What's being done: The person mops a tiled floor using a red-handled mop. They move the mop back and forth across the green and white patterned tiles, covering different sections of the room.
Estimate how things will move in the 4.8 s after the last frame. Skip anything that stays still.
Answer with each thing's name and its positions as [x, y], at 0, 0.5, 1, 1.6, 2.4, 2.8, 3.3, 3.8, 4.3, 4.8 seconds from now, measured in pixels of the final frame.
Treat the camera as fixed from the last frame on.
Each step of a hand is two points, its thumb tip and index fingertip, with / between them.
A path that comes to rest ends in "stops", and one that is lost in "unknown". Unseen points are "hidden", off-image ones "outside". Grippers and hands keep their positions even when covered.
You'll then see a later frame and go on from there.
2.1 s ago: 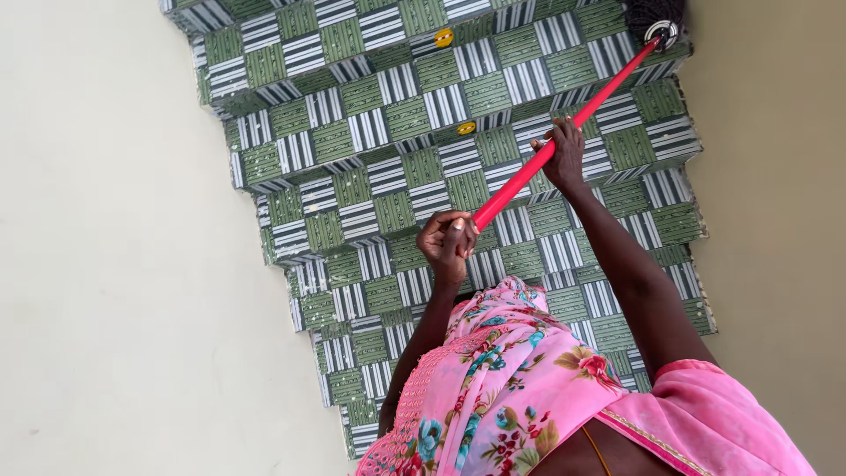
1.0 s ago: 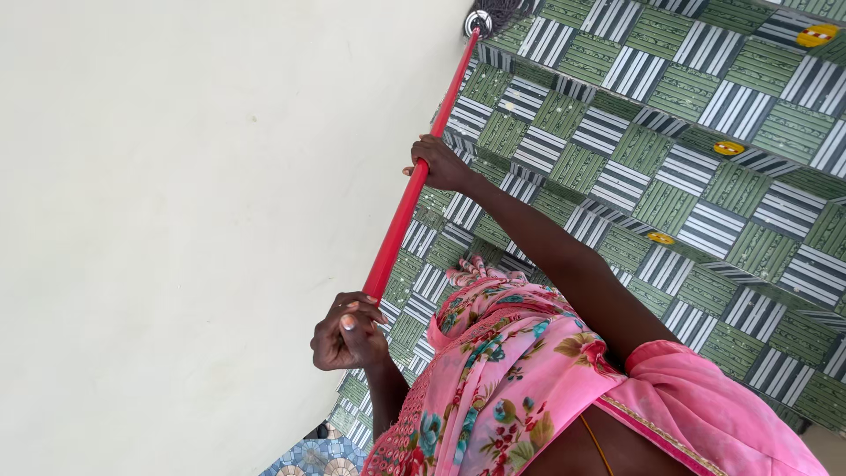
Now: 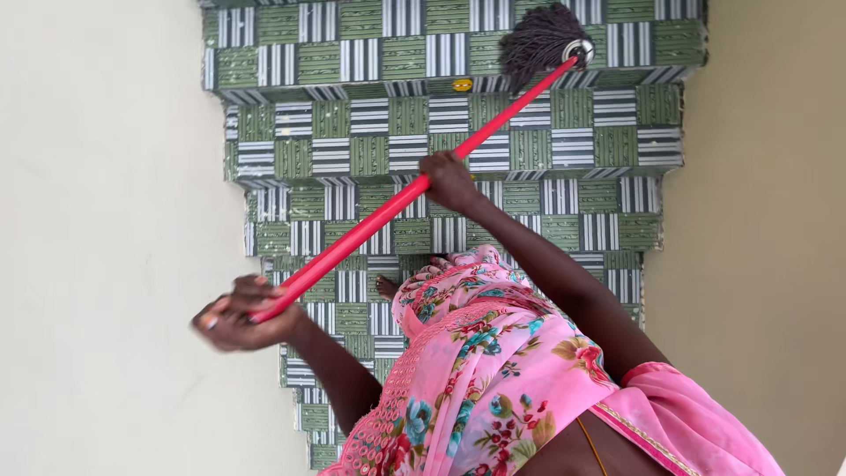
red-handled string mop: [436, 175] [588, 133] [364, 149] [134, 197] [91, 181] [114, 159] [117, 187] [166, 182] [212, 190] [353, 135]
left hand: [211, 320]/[227, 305] [471, 215]/[479, 221] [197, 326]/[225, 310] [126, 361]/[146, 358] [51, 373]/[79, 357] [85, 284]/[114, 294] [95, 348]/[121, 348] [148, 306]/[138, 308] [135, 368]/[134, 370] [125, 320]/[134, 322]
right hand: [422, 186]/[427, 178] [550, 137]/[564, 138] [353, 152]/[367, 153] [169, 211]/[182, 202] [152, 193]/[169, 189] [162, 169]/[171, 161] [176, 201]/[186, 192] [208, 195]/[205, 190] [240, 212]/[231, 207] [343, 165]/[342, 156]

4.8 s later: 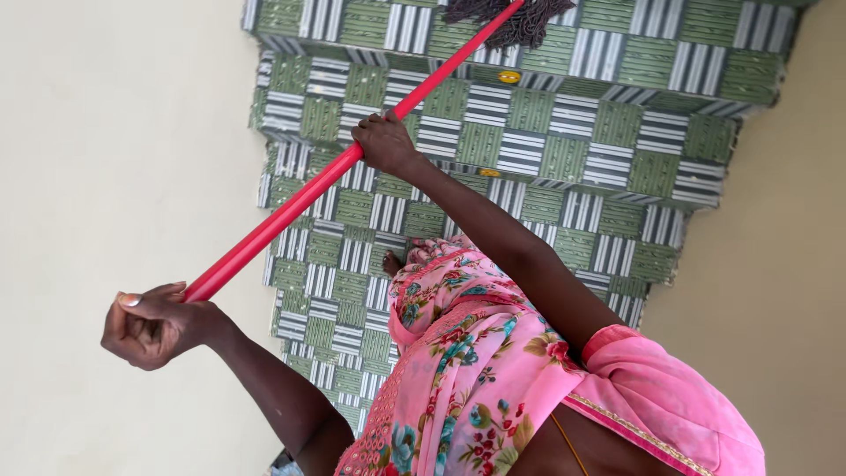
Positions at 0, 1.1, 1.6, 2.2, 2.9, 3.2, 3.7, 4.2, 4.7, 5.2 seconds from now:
red-handled string mop: [378, 132] [536, 123] [222, 162] [133, 181] [363, 144] [549, 125] [569, 158] [452, 200] [220, 244] [158, 229]
left hand: [119, 299]/[129, 299] [333, 189]/[357, 195] outside/[10, 402] outside/[14, 398] [107, 291]/[142, 279] [344, 154]/[358, 165] [350, 178]/[371, 193] [208, 244]/[238, 253] outside [51, 436]/[88, 421]
right hand: [363, 154]/[364, 144] [503, 110]/[516, 114] [234, 161]/[255, 165] [165, 196]/[174, 189] [359, 156]/[364, 156] [520, 136]/[525, 133] [539, 161]/[544, 161] [446, 204]/[450, 202] [259, 257]/[254, 251] [216, 245]/[211, 234]

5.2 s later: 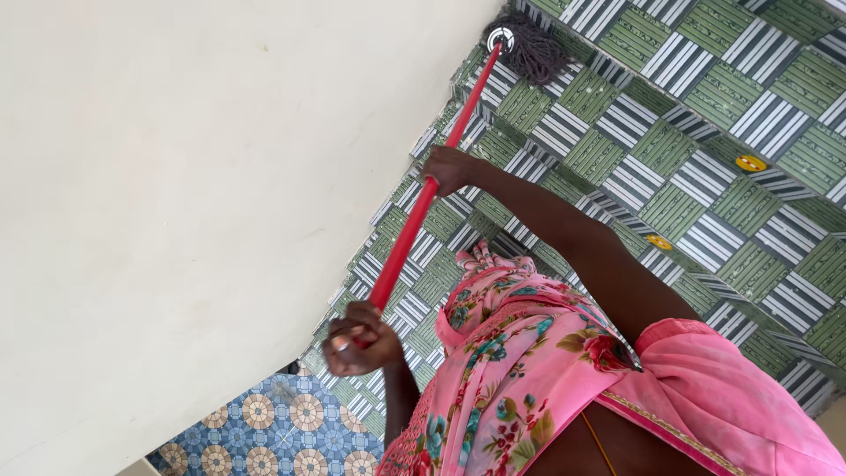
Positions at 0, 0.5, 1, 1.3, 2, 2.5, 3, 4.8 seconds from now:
red-handled string mop: [439, 172] [398, 192] [408, 186] [441, 193] [625, 248] outside [819, 331] [571, 201]
left hand: [331, 337]/[353, 336] [263, 389]/[283, 384] [278, 366]/[302, 365] [330, 360]/[350, 359] [382, 330]/[399, 316] [813, 358]/[811, 373] [700, 289]/[684, 302] unknown
right hand: [436, 197]/[438, 185] [400, 217]/[401, 208] [409, 209]/[409, 202] [438, 211]/[438, 203] [570, 247]/[571, 242] [813, 338]/[826, 341] [720, 286]/[733, 293] [543, 204]/[548, 203]

